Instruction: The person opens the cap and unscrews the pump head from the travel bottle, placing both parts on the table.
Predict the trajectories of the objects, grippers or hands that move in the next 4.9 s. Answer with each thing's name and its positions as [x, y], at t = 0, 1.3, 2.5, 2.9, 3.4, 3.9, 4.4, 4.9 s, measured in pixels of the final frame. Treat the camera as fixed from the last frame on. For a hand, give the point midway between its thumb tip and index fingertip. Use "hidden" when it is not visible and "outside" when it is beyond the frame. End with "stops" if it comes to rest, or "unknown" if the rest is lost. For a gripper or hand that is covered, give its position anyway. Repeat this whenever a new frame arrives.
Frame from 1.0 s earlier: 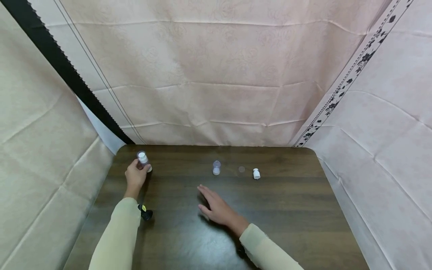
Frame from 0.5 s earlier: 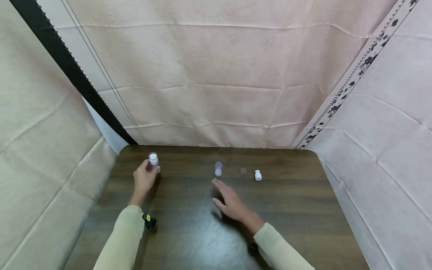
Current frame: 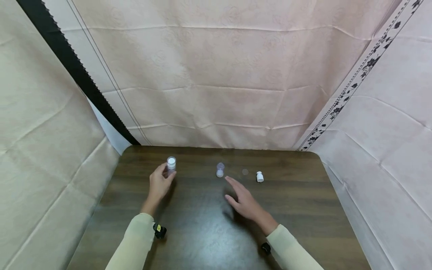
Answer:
clear plastic travel bottle: [169, 171] [216, 181] [229, 190] [229, 192] [230, 192] [221, 187] [218, 187] [216, 188]
white pump head: [171, 163] [227, 179] [241, 190] [241, 191] [241, 191] [233, 187] [230, 183] [227, 184]
clear plastic cap: [171, 160] [231, 179] [245, 190] [245, 191] [246, 191] [247, 189] [250, 187] [250, 185]
left hand: [172, 168] [219, 180] [230, 189] [231, 191] [231, 191] [222, 188] [220, 186] [219, 186]
right hand: [224, 187] [244, 181] [240, 189] [241, 191] [242, 191] [246, 192] [249, 188] [246, 184]

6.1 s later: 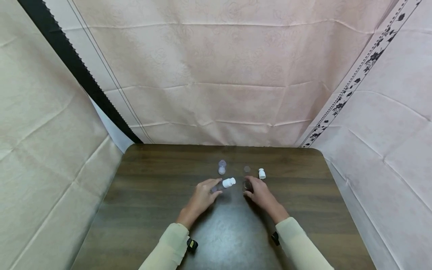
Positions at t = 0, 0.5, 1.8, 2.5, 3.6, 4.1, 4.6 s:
clear plastic travel bottle: [217, 187] [223, 189] [234, 192] stops
white pump head: [229, 182] [235, 186] [246, 191] stops
left hand: [220, 186] [225, 188] [235, 191] stops

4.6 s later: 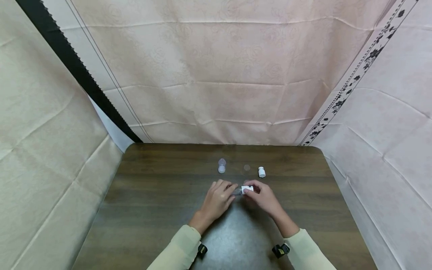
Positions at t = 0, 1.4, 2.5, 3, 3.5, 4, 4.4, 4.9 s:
clear plastic travel bottle: [236, 191] [236, 190] [230, 188] [228, 188] [226, 188] stops
white pump head: [247, 190] [248, 187] [263, 179] [265, 184] [265, 188] stops
left hand: [235, 190] [236, 191] [230, 188] [229, 187] [228, 186] [227, 186] stops
right hand: [242, 188] [243, 188] [261, 179] [263, 183] [263, 187] stops

